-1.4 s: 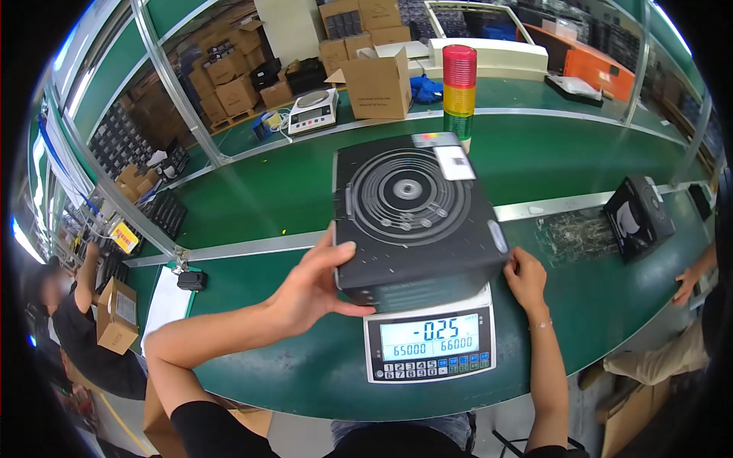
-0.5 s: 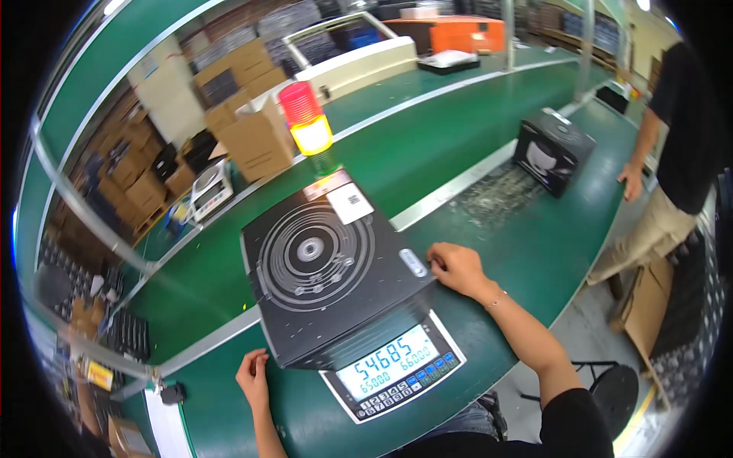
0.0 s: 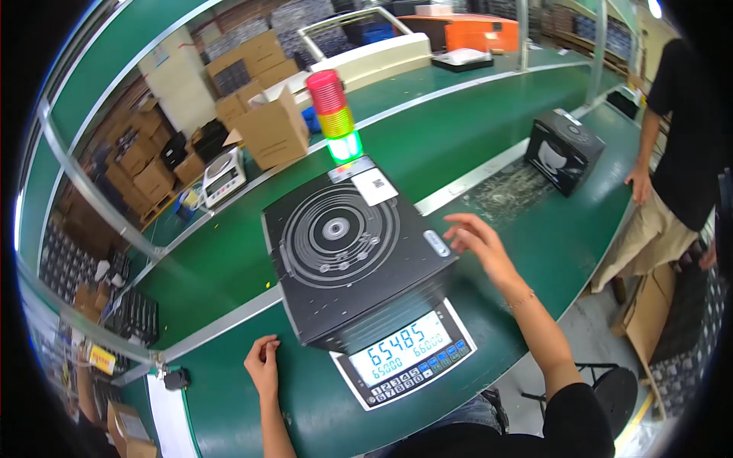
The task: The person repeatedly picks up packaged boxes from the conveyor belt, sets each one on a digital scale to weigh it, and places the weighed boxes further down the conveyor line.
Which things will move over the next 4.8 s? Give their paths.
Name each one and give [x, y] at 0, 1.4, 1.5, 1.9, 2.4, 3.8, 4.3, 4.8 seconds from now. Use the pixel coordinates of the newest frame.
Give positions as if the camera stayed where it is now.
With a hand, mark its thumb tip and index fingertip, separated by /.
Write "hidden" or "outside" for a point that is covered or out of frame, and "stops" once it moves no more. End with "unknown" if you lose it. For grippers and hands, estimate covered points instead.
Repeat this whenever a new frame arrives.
black projector box: [355, 258] [522, 192] [533, 176] [600, 135] stops
black projector box: [132, 321] [132, 321] [132, 321] [132, 321] [132, 321] [157, 294] [167, 297] [308, 268]
left hand: [269, 343]/[273, 339] [402, 344]/[418, 324] [364, 364]/[378, 347] [285, 358]/[294, 349] [261, 346]/[269, 338] [164, 279]/[162, 313] [170, 319]/[172, 315] [226, 340]/[270, 310]
right hand: [459, 235]/[449, 220] [511, 225]/[523, 201] [527, 199]/[535, 179] [500, 240]/[493, 224] [459, 255]/[460, 257] stops

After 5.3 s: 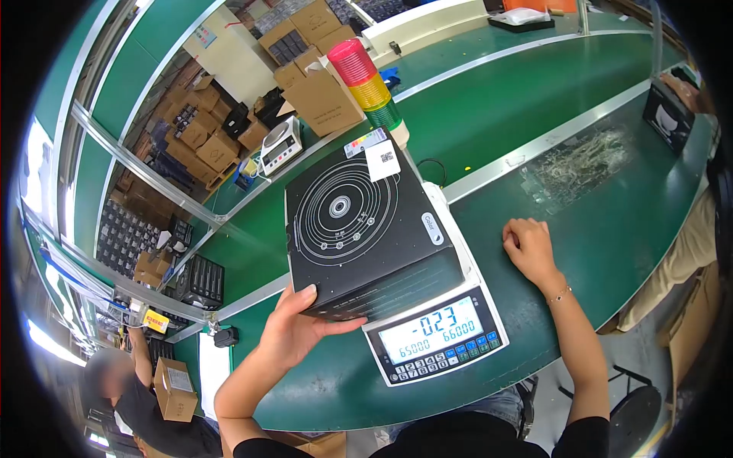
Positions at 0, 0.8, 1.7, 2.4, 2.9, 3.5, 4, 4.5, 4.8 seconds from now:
black projector box: [372, 229] [390, 221] [459, 221] [586, 174] [648, 139] stops
black projector box: [197, 283] [197, 283] [197, 283] [197, 283] [197, 283] [247, 251] [267, 242] [380, 230] [372, 234]
left hand: [310, 286]/[335, 262] [329, 320]/[328, 308] [443, 315]/[417, 234] [484, 291]/[494, 232] [270, 283]/[267, 267] [221, 270]/[228, 279] [215, 323]/[236, 298] [287, 308]/[316, 272] [301, 309]/[309, 301]
right hand: [510, 238]/[511, 240] [506, 237]/[506, 233] [541, 274]/[577, 217] [579, 205]/[609, 177] [555, 242]/[563, 205] [518, 275]/[519, 246] [453, 296]/[451, 236] [427, 279]/[460, 212] [461, 289]/[488, 218]

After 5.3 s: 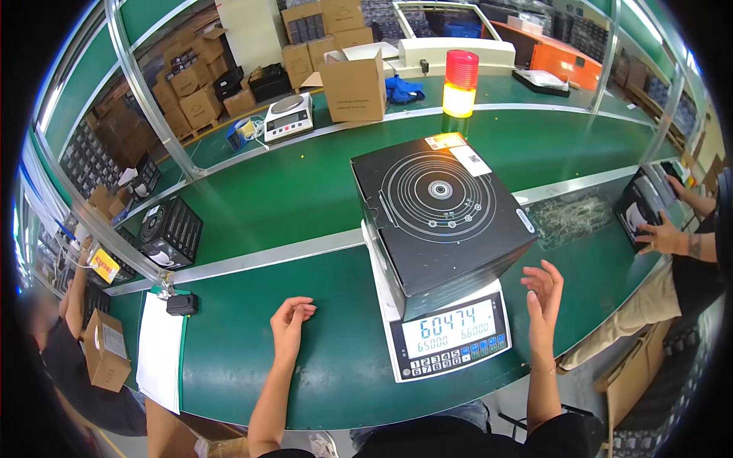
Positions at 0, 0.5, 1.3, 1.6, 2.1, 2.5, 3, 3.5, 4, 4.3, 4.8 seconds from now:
black projector box: [441, 223] [441, 223] [581, 247] [588, 221] [604, 213] [604, 213] [604, 213] hidden hidden hidden hidden
black projector box: [171, 232] [171, 232] [171, 232] [171, 232] [171, 232] [203, 224] [217, 216] [338, 208] [422, 219] stops
left hand: [300, 303]/[309, 301] [352, 316]/[340, 263] [562, 257]/[554, 256] [547, 298]/[554, 287] [318, 267]/[332, 249] [207, 205]/[192, 242] [213, 232]/[208, 235] [261, 244]/[302, 233] [399, 234]/[379, 215] [365, 213]/[369, 208] [312, 285]/[316, 278]
right hand: [527, 295]/[543, 263] [510, 292]/[539, 239] [552, 283]/[613, 280] [569, 247]/[605, 234] [542, 257]/[567, 229] [510, 284]/[513, 262] stops

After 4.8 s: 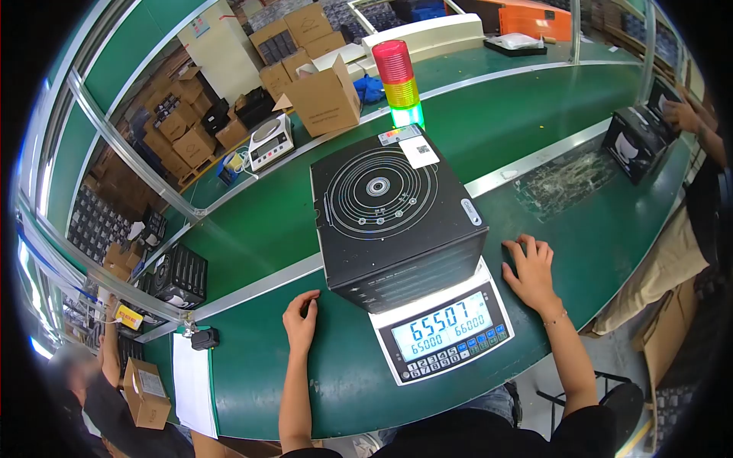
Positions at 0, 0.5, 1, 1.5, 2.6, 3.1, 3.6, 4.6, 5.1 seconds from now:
black projector box: [397, 221] [402, 219] [555, 208] [588, 176] [640, 151] stops
black projector box: [178, 277] [178, 277] [178, 277] [178, 277] [204, 261] [218, 245] [355, 226] [390, 228] [390, 228]
left hand: [310, 302]/[314, 295] [331, 308]/[337, 254] [552, 234]/[532, 204] [537, 278]/[541, 252] [202, 248]/[201, 284] [201, 267]/[209, 256] [272, 268]/[310, 253] [316, 308]/[320, 302] [318, 309]/[321, 299]
right hand: [508, 267]/[510, 244] [470, 276]/[481, 216] [592, 256]/[609, 240] [574, 204]/[621, 212] [514, 277]/[519, 253] [515, 277]/[523, 254] [517, 277]/[524, 254] [516, 279]/[523, 254] [515, 271]/[520, 247]

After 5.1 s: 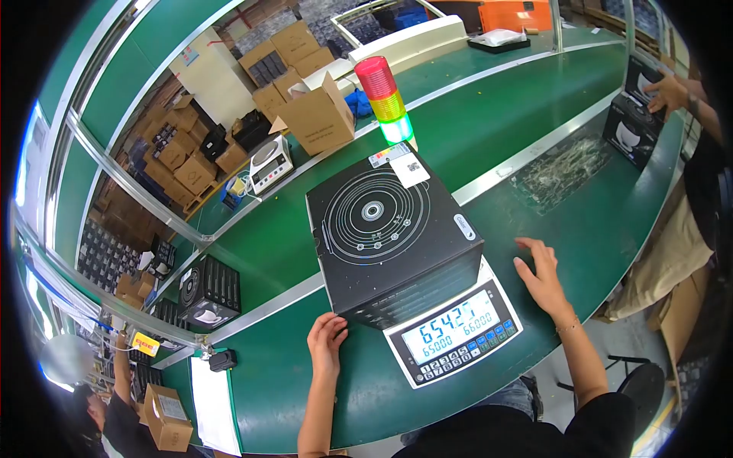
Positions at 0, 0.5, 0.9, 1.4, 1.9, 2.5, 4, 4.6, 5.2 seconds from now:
black projector box: [393, 237] [451, 225] [577, 220] [588, 164] [591, 162] [591, 162] hidden hidden hidden
black projector box: [210, 291] [210, 291] [210, 291] [210, 291] [224, 282] [231, 274] [406, 231] [406, 231] [461, 216]
left hand: [329, 322]/[332, 312] [414, 340]/[391, 267] [561, 267]/[542, 224] [500, 305]/[526, 274] [229, 260]/[217, 299] [235, 284]/[235, 291] [301, 307]/[305, 297] [302, 325]/[307, 319] [439, 344]/[407, 266]
right hand: [517, 266]/[520, 243] [518, 280]/[530, 231] [620, 265]/[632, 246] [580, 186]/[634, 192] [545, 271]/[546, 245] [542, 271]/[544, 248] [542, 272]/[544, 249] [527, 272]/[528, 241] [497, 298]/[546, 221]

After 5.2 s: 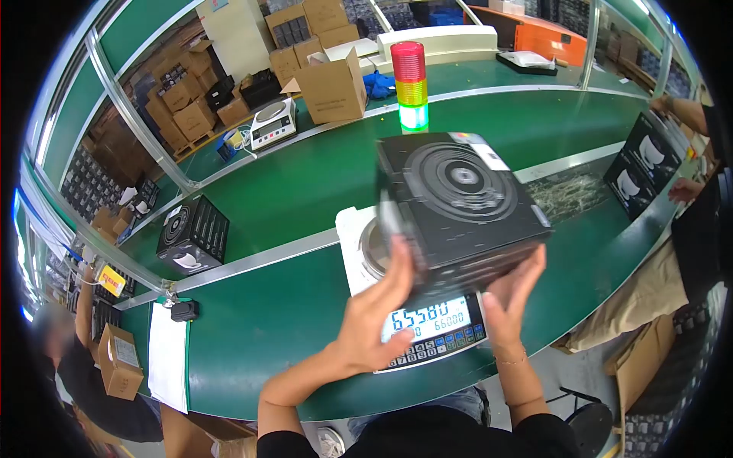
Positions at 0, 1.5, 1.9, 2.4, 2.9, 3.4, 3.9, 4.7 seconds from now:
black projector box: [460, 212] [580, 197] [580, 197] hidden hidden hidden hidden hidden
black projector box: [192, 235] [208, 227] [214, 222] [297, 226] [399, 216] [405, 217] [405, 217] [547, 229]
left hand: [419, 330]/[401, 247] [217, 211]/[208, 252] [217, 231]/[214, 236] [236, 277]/[265, 259] [352, 253]/[359, 242] [301, 296]/[309, 291] [303, 298]/[312, 295] [536, 278]/[521, 225]
right hand: [480, 297]/[538, 237] [513, 294]/[518, 271] [515, 295]/[518, 274] [514, 294]/[519, 274] [515, 295]/[520, 275] [514, 294]/[520, 274] [514, 294]/[519, 274] [590, 276]/[601, 261]

